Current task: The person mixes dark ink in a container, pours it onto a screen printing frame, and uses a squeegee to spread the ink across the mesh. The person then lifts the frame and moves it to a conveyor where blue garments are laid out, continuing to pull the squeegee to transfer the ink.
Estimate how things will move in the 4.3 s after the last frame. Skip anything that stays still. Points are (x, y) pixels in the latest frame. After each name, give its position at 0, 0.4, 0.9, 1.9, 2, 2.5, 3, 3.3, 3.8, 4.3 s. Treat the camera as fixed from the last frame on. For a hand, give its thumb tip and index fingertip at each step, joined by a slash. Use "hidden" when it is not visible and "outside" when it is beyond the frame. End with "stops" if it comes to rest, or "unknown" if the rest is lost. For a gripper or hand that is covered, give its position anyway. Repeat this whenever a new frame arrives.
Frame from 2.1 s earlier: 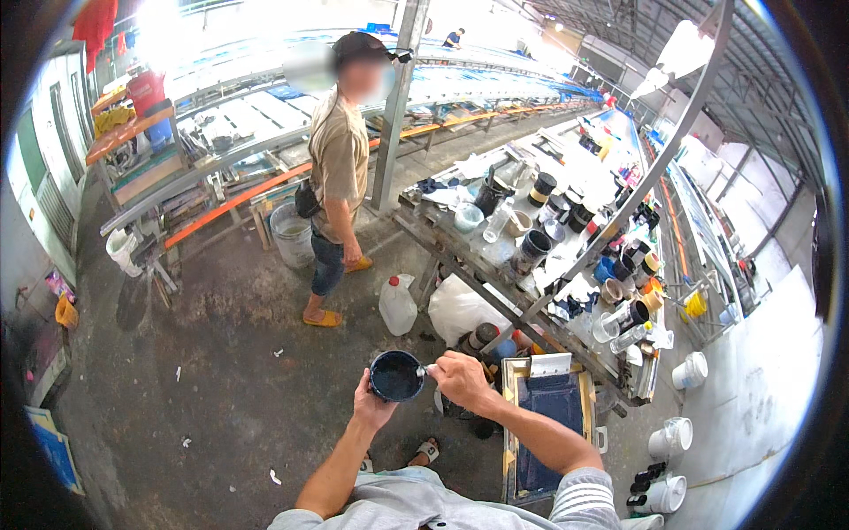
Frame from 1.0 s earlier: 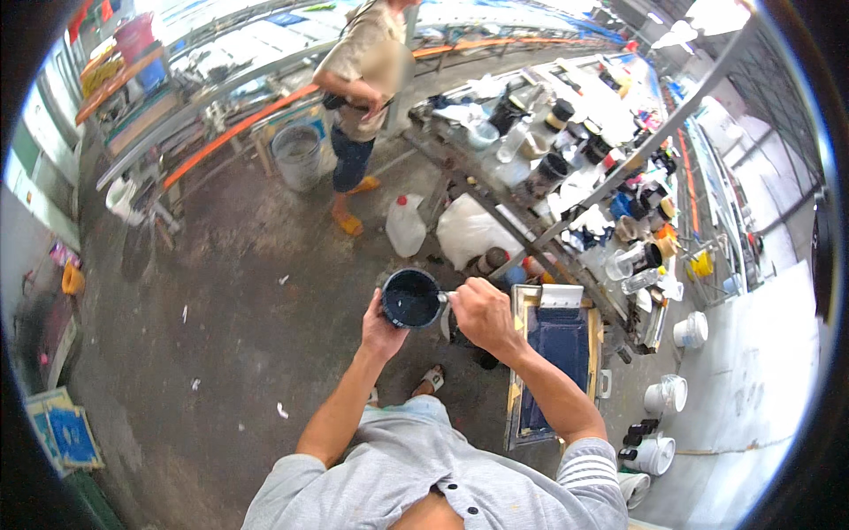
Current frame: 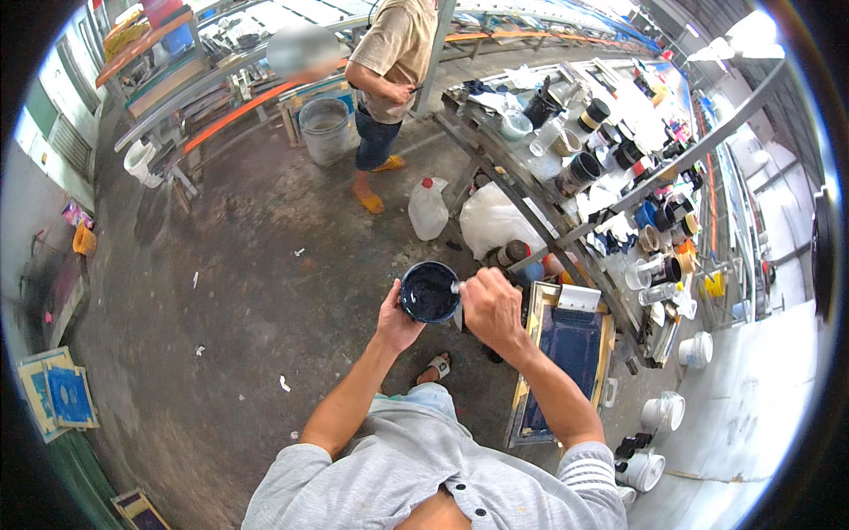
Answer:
dark ink cup: (430, 293) (429, 292) (447, 314) (442, 404) (443, 402) (425, 389) (426, 399) stops
metal ink spatula: (455, 288) (442, 283) (460, 330) (471, 416) (476, 412) (460, 427) (459, 432) (454, 436) (460, 437) (444, 426)
left hand: (397, 279)/(417, 278) (397, 280)/(417, 278) (419, 293)/(446, 296) (421, 390)/(445, 383) (418, 392)/(441, 384) (389, 377)/(414, 373) (392, 383)/(417, 386) (391, 384)/(415, 384) (391, 385)/(417, 385) (386, 390)/(407, 389)
right hand: (461, 286)/(470, 294) (456, 283)/(463, 291) (473, 328)/(481, 337) (482, 415)/(484, 414) (491, 415)/(491, 413) (472, 422)/(480, 425) (457, 434)/(466, 439) (451, 441)/(459, 447) (478, 434)/(480, 440) (465, 425)/(469, 427)

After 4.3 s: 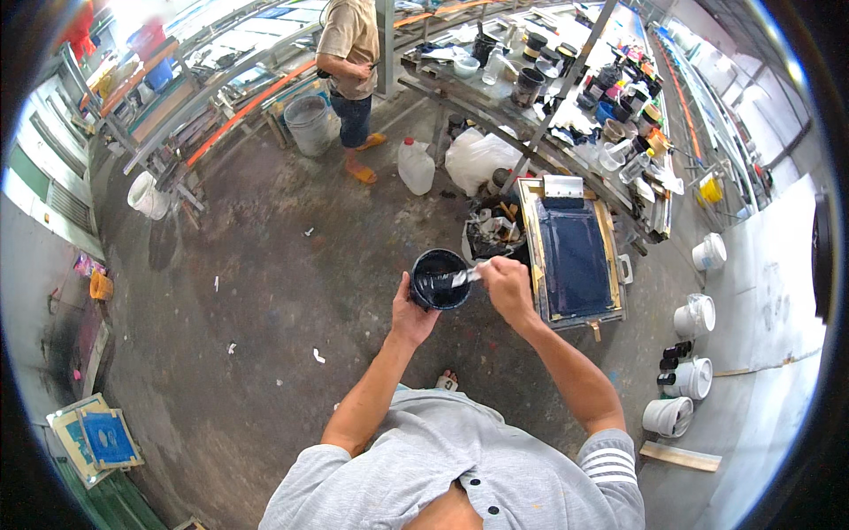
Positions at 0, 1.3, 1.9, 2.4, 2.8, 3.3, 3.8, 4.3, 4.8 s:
dark ink cup: (440, 280) (533, 331) (602, 338) (609, 310) (614, 288) (633, 275) (617, 284) (599, 291) (589, 291)
metal ink spatula: (462, 278) (574, 345) (633, 357) (649, 306) (660, 274) (694, 255) (653, 288) (634, 295) (627, 280)
left hand: (404, 274)/(423, 267) (512, 309)/(535, 313) (591, 315)/(605, 323) (597, 288)/(611, 296) (598, 276)/(613, 274) (617, 274)/(628, 262) (600, 287)/(610, 277) (581, 290)/(591, 285) (572, 289)/(579, 282)
right hand: (480, 268)/(486, 275) (581, 344)/(581, 354) (641, 355)/(638, 363) (652, 306)/(654, 309) (672, 273)/(670, 277) (699, 258)/(703, 255) (657, 284)/(656, 284) (637, 293)/(638, 296) (630, 284)/(633, 288)

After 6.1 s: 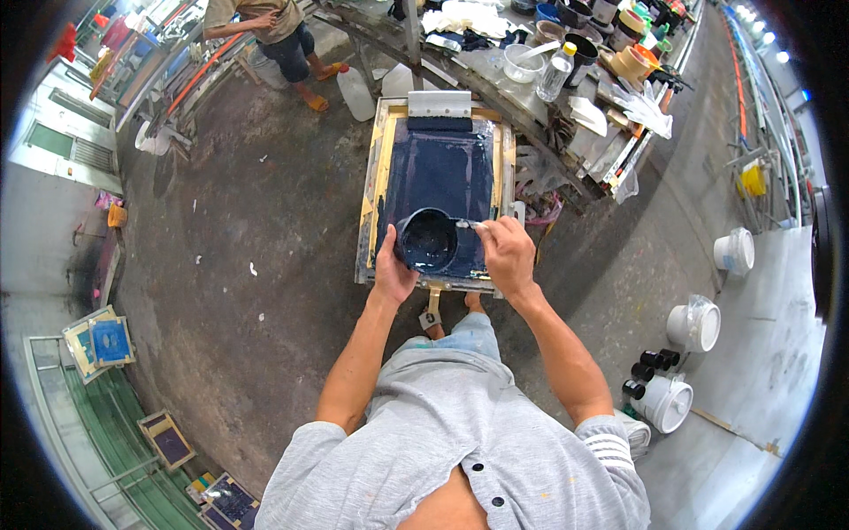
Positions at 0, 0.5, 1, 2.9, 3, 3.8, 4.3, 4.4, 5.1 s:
dark ink cup: (427, 240) (435, 241) (432, 242) (394, 249) (393, 249) (380, 254) (361, 257) (360, 259) (452, 188)
metal ink spatula: (463, 224) (462, 260) (461, 244) (446, 245) (442, 244) (437, 262) (465, 288) (475, 279) (475, 192)
left hand: (390, 226)/(412, 221) (398, 224)/(419, 223) (398, 224)/(418, 224) (369, 234)/(380, 231) (367, 234)/(380, 231) (359, 260)/(373, 243) (353, 260)/(364, 245) (350, 261)/(361, 246) (417, 205)/(436, 199)
right hand: (478, 230)/(482, 235) (479, 254)/(481, 265) (482, 242)/(481, 246) (455, 256)/(456, 244) (452, 255)/(452, 244) (453, 284)/(448, 268) (476, 312)/(472, 299) (486, 300)/(485, 288) (489, 215)/(483, 219)

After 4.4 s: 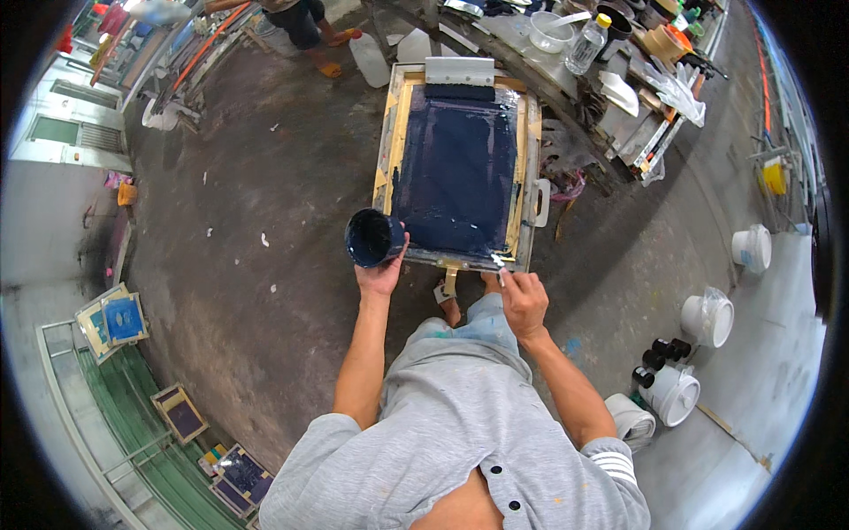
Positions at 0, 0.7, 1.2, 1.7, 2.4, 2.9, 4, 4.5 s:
dark ink cup: (374, 237) (477, 159) (488, 19) (508, 8) stops
metal ink spatula: (497, 262) (503, 170) (508, 25) (533, 6) stops
small white rag: (618, 91) (618, 91) (618, 91) (618, 91) (620, 122) (607, 108) (612, 142) (625, 89)
left hand: (363, 235)/(376, 220) (437, 177)/(457, 171) (447, 47)/(455, 41) (460, 43)/(459, 52) (522, 57)/(567, 55) (573, 70)/(582, 68) (588, 129)/(598, 121) (462, 89)/(509, 86)
right hand: (506, 283)/(506, 270) (515, 193)/(507, 196) (600, 205)/(590, 208) (606, 125)/(611, 120) (620, 142)/(620, 142) (589, 139)/(588, 125) (617, 147)/(620, 152) (614, 133)/(621, 127)

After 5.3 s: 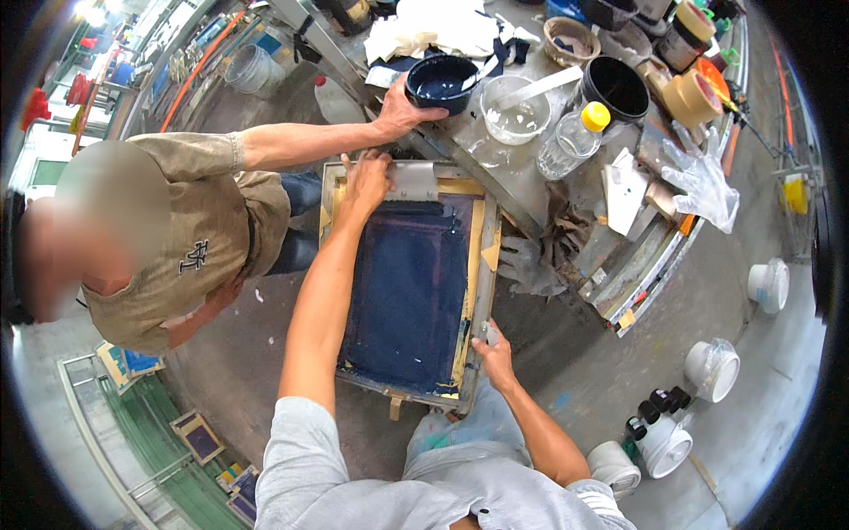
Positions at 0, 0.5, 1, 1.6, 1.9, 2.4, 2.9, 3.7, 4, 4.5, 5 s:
screen printing frame: (409, 285) (395, 372) (307, 402) (188, 358) (159, 331) (129, 242) (112, 186) (117, 114) (128, 101) (129, 77) (130, 65)
metal-handled squeegee: (402, 185) (323, 371) (261, 471) (196, 422) (166, 390) (112, 292) (92, 223) (99, 142) (107, 121) (111, 94) (114, 78)
left hand: (392, 185)/(392, 162) (326, 367)/(317, 353) (256, 473)/(263, 461) (199, 433)/(203, 424) (168, 399)/(173, 390) (111, 299)/(117, 292) (95, 227)/(101, 221) (99, 147)/(105, 145) (105, 124)/(111, 120) (108, 98)/(114, 96) (112, 82)/(117, 80)
right hand: (474, 339)/(486, 315) (461, 404)/(461, 389) (364, 405)/(364, 400) (194, 333)/(195, 330) (158, 299)/(160, 297) (127, 215)/(128, 211) (112, 165)/(114, 159) (119, 94)/(122, 90) (130, 77)/(133, 73) (130, 58)/(133, 58) (133, 47)/(135, 47)

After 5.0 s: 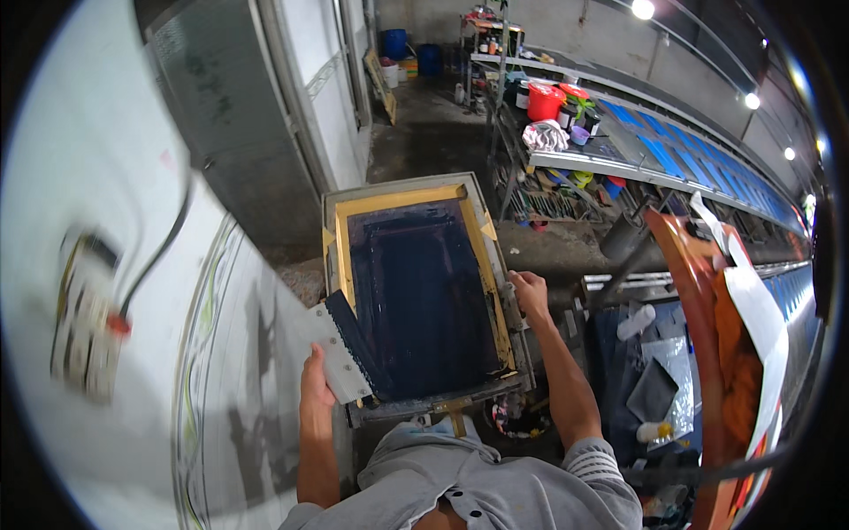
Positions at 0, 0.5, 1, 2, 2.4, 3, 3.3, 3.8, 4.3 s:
screen printing frame: (422, 298) (421, 136) (412, 77) (494, 45) (536, 54) (593, 92) (589, 103) (591, 90) (600, 92)
metal-handled squeegee: (340, 348) (359, 154) (368, 84) (465, 33) (515, 37) (580, 57) (598, 68) (602, 80) (610, 80)
left hand: (311, 337)/(333, 332) (341, 140)/(351, 150) (356, 75)/(364, 85) (460, 26)/(465, 34) (512, 29)/(517, 37) (583, 52)/(583, 61) (603, 65)/(601, 74) (604, 76)/(601, 85) (613, 77)/(608, 83)
right hand: (512, 268)/(511, 278) (471, 119)/(473, 128) (447, 66)/(449, 73) (515, 49)/(517, 54) (552, 59)/(553, 65) (590, 86)/(588, 90) (569, 80)/(567, 82) (554, 68)/(552, 71) (566, 66)/(563, 70)

